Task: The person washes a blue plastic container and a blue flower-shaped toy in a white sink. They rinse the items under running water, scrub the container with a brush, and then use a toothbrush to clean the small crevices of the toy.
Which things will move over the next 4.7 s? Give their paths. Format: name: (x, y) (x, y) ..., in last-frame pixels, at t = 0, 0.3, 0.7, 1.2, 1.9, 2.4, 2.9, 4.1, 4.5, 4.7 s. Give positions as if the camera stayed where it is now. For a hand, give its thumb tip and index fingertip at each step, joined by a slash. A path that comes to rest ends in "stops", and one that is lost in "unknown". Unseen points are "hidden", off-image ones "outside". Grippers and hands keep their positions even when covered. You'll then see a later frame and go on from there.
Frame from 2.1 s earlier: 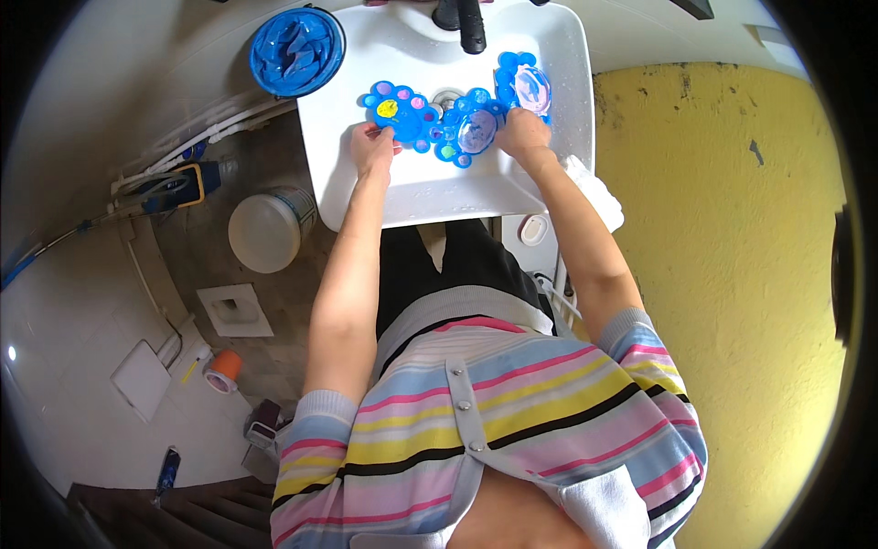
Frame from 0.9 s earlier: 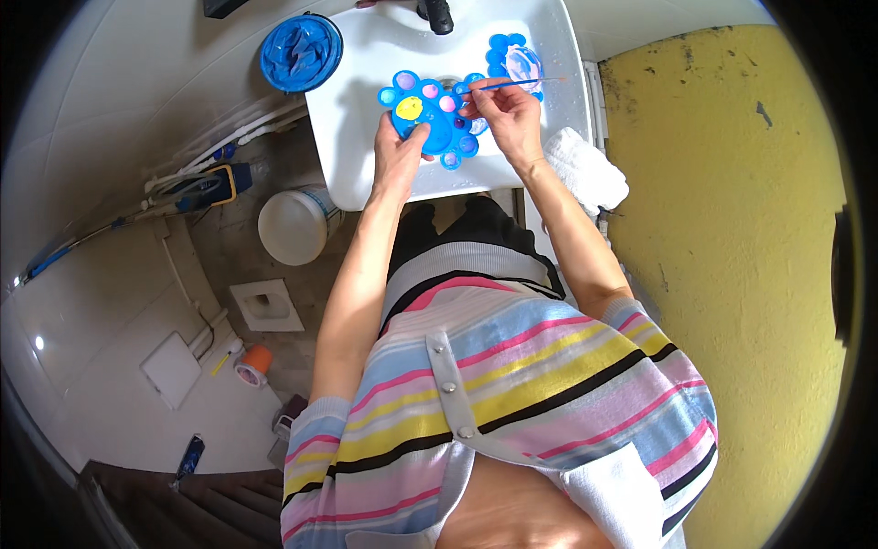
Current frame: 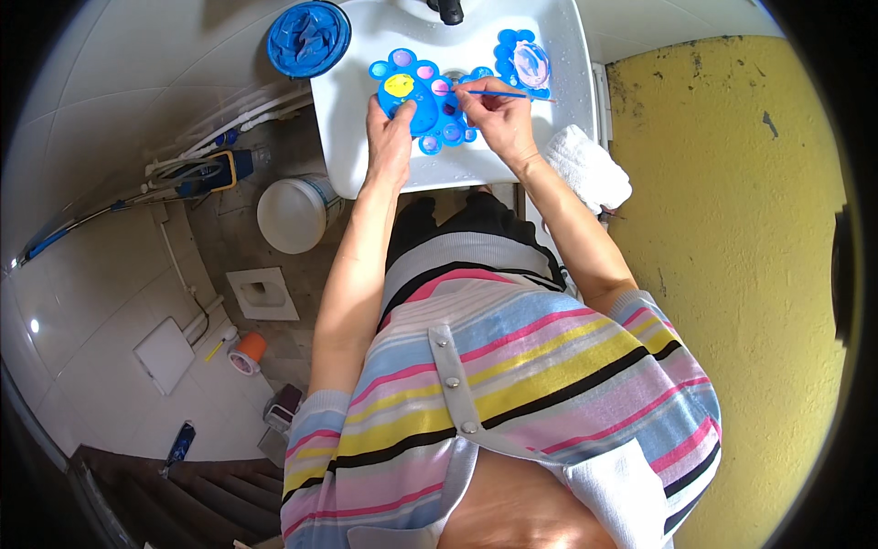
blue flower-shaped palette with yellow paint: (416, 100) (422, 101) (421, 100) (413, 97) (426, 98) (433, 96) (449, 100) (446, 105) (436, 95) (434, 98)
thin blue paintbrush: (499, 93) (487, 78) (476, 62) (496, 72) (472, 70) (514, 63) (504, 67) (481, 96) (470, 112) (472, 111)
left hand: (413, 101)/(403, 89) (415, 102)/(403, 90) (414, 101)/(404, 87) (408, 96)/(399, 85) (417, 97)/(408, 85) (427, 96)/(418, 83) (446, 101)/(442, 86) (443, 104)/(443, 89) (438, 101)/(434, 89) (441, 101)/(433, 88)
right hand: (460, 94)/(456, 93) (466, 88)/(466, 87) (456, 80)/(459, 84) (459, 85)/(456, 86) (453, 86)/(449, 86) (481, 72)/(476, 71) (470, 77)/(471, 76) (458, 96)/(456, 87) (448, 103)/(446, 93) (448, 104)/(447, 93)

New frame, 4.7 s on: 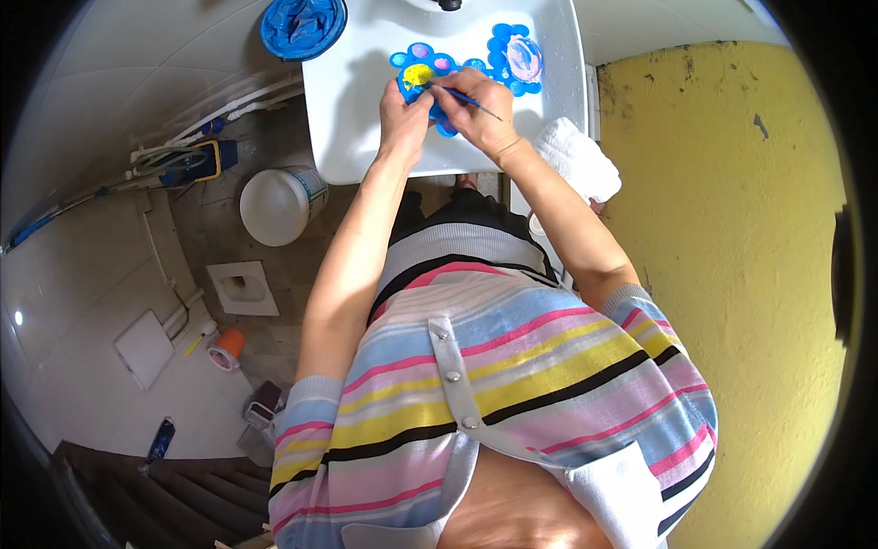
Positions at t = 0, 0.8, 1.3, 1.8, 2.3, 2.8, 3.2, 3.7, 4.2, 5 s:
blue flower-shaped palette with yellow paint: (425, 85) (419, 85) (428, 95) (442, 107) (442, 101) (443, 105) (443, 105) (448, 110) (459, 127) (466, 113)
thin blue paintbrush: (464, 99) (459, 101) (463, 74) (447, 39) (473, 48) (476, 45) (480, 39) (500, 51) (505, 78) (510, 71)
left hand: (432, 89)/(425, 76) (430, 95)/(419, 63) (439, 101)/(423, 69) (447, 109)/(434, 75) (442, 110)/(429, 75) (438, 114)/(429, 78) (438, 115)/(430, 78) (443, 118)/(434, 82) (451, 129)/(453, 99) (461, 113)/(466, 104)
right hand: (439, 91)/(439, 80) (441, 92)/(440, 85) (430, 74)/(433, 67) (425, 63)/(429, 59) (452, 60)/(452, 59) (456, 55)/(452, 54) (455, 52)/(453, 53) (467, 63)/(465, 66) (481, 85)/(481, 88) (490, 79)/(492, 80)

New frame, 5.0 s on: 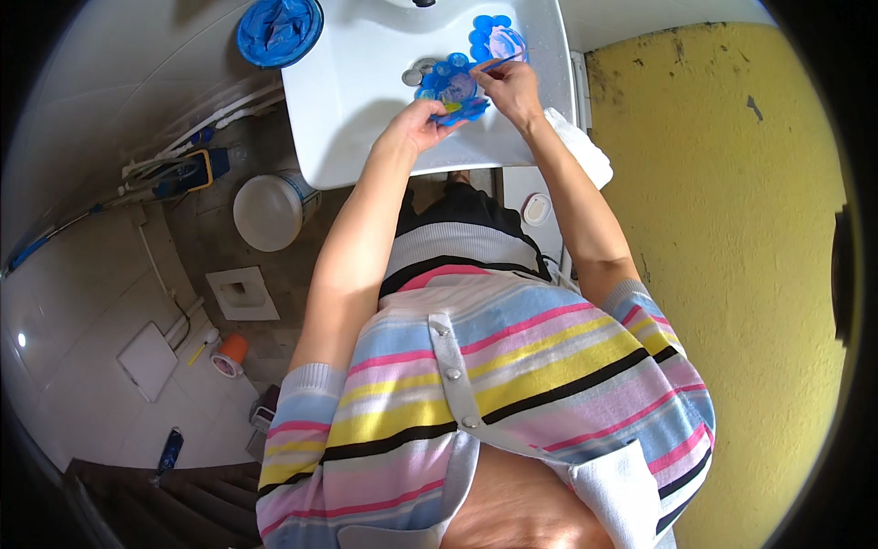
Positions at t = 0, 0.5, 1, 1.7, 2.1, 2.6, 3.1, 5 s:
blue flower-shaped palette with yellow paint: (453, 108) (453, 117) (451, 117) (447, 115) (444, 111) (439, 102) stops
thin blue paintbrush: (495, 65) (491, 79) (474, 74) (477, 71) (485, 65) (459, 100) (456, 100) (469, 86)
left hand: (448, 109)/(453, 100) (445, 115)/(450, 99) (445, 116)/(452, 101) (443, 114)/(450, 101) (442, 109)/(443, 94) (431, 104)/(426, 78) (433, 106)/(433, 85) (433, 99)/(430, 76)
right hand: (476, 73)/(478, 74) (467, 91)/(465, 90) (458, 84)/(462, 84) (459, 86)/(465, 86) (472, 83)/(470, 82) (481, 118)/(467, 105) (469, 118)/(458, 106) (485, 91)/(476, 84)

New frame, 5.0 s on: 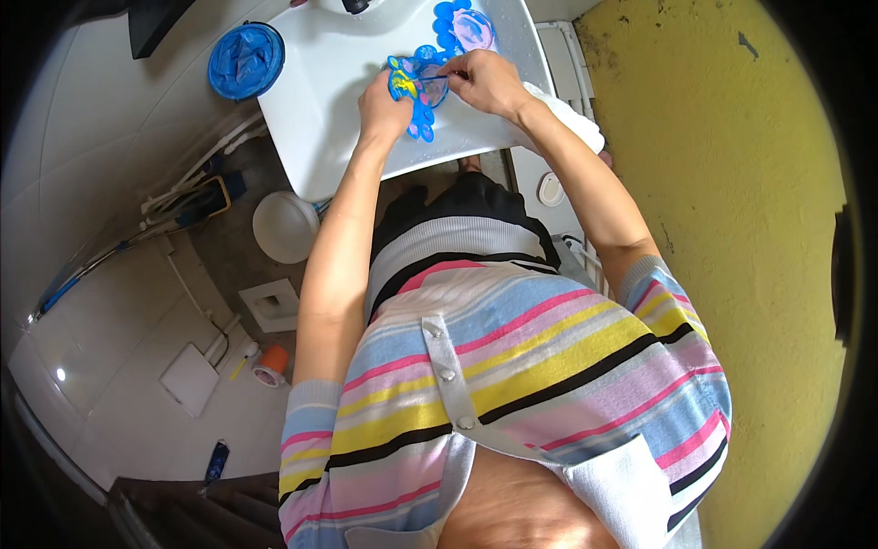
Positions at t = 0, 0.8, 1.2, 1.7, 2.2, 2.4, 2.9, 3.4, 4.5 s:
blue flower-shaped palette with yellow paint: (410, 97) (407, 95) (411, 98) (410, 105) (410, 109) (412, 109) (408, 109) (404, 107) (392, 109)
thin blue paintbrush: (435, 77) (429, 98) (433, 101) (434, 101) (433, 106) (436, 101) (430, 106) stops
left hand: (406, 96)/(399, 74) (400, 94)/(401, 79) (406, 93)/(407, 87) (402, 101)/(403, 97) (400, 100)/(398, 99) (401, 99)/(398, 100) (400, 98)/(397, 100) (394, 97)/(389, 99) (378, 104)/(386, 96)
right hand: (451, 78)/(443, 73) (446, 109)/(434, 102) (452, 115)/(441, 105) stops

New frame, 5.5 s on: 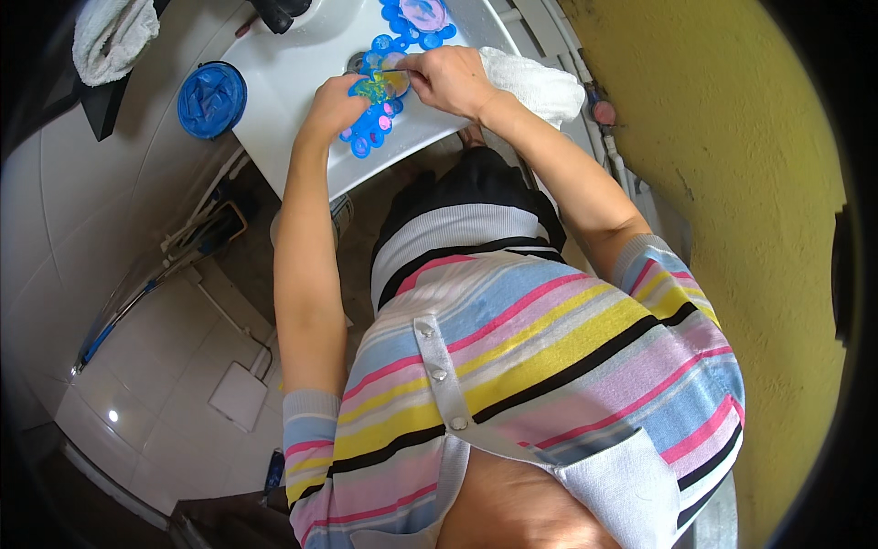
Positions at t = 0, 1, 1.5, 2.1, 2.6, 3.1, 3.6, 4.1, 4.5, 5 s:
blue flower-shaped palette with yellow paint: (373, 108) (367, 103) (366, 98) (369, 104) (372, 110) (358, 98) (360, 98) (361, 96) (358, 99) (362, 104)
thin blue paintbrush: (397, 70) (400, 57) (398, 59) (396, 75) (397, 80) (401, 81) (403, 71) (407, 42) (417, 39) (415, 44)
left hand: (363, 102)/(370, 85) (359, 99)/(361, 72) (361, 94)/(360, 68) (362, 96)/(363, 76) (364, 100)/(367, 89) (359, 90)/(348, 75) (361, 96)/(351, 72) (361, 95)/(356, 70) (358, 99)/(352, 72) (364, 105)/(351, 81)
right hand: (417, 77)/(407, 70) (421, 64)/(409, 62) (416, 63)/(406, 61) (414, 89)/(408, 84) (416, 88)/(405, 81) (424, 88)/(416, 83) (397, 78)/(392, 70) (386, 53)/(382, 57) (397, 46)/(393, 52) (399, 100)/(374, 84)

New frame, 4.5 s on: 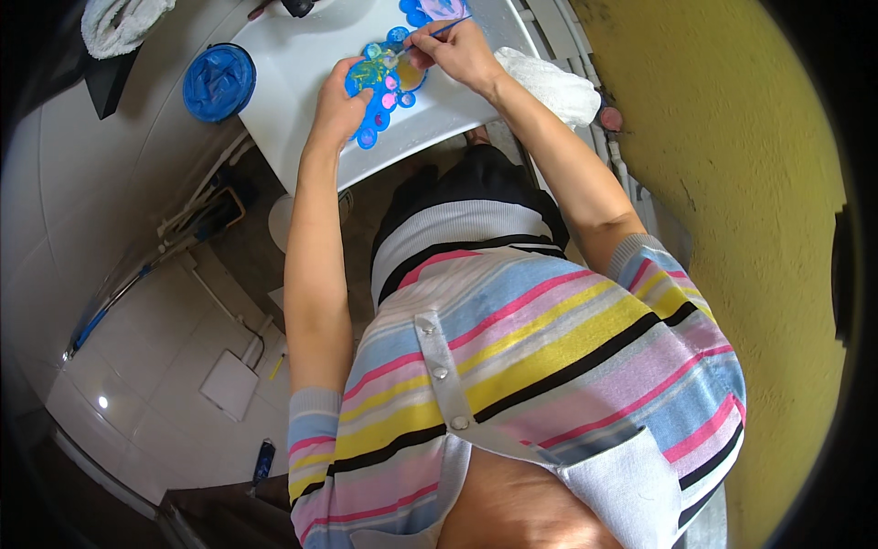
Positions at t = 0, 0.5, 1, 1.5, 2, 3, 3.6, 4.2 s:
thin blue paintbrush: (435, 33) (432, 38) (429, 43) (436, 42) (431, 37) (431, 34) (422, 64) (433, 64)
right hand: (414, 38)/(409, 44) (412, 93)/(388, 76) (404, 51)/(400, 54) (413, 46)/(406, 50) (408, 45)/(403, 51) (406, 40)/(399, 46) (402, 63)/(396, 59) (410, 70)/(401, 68)

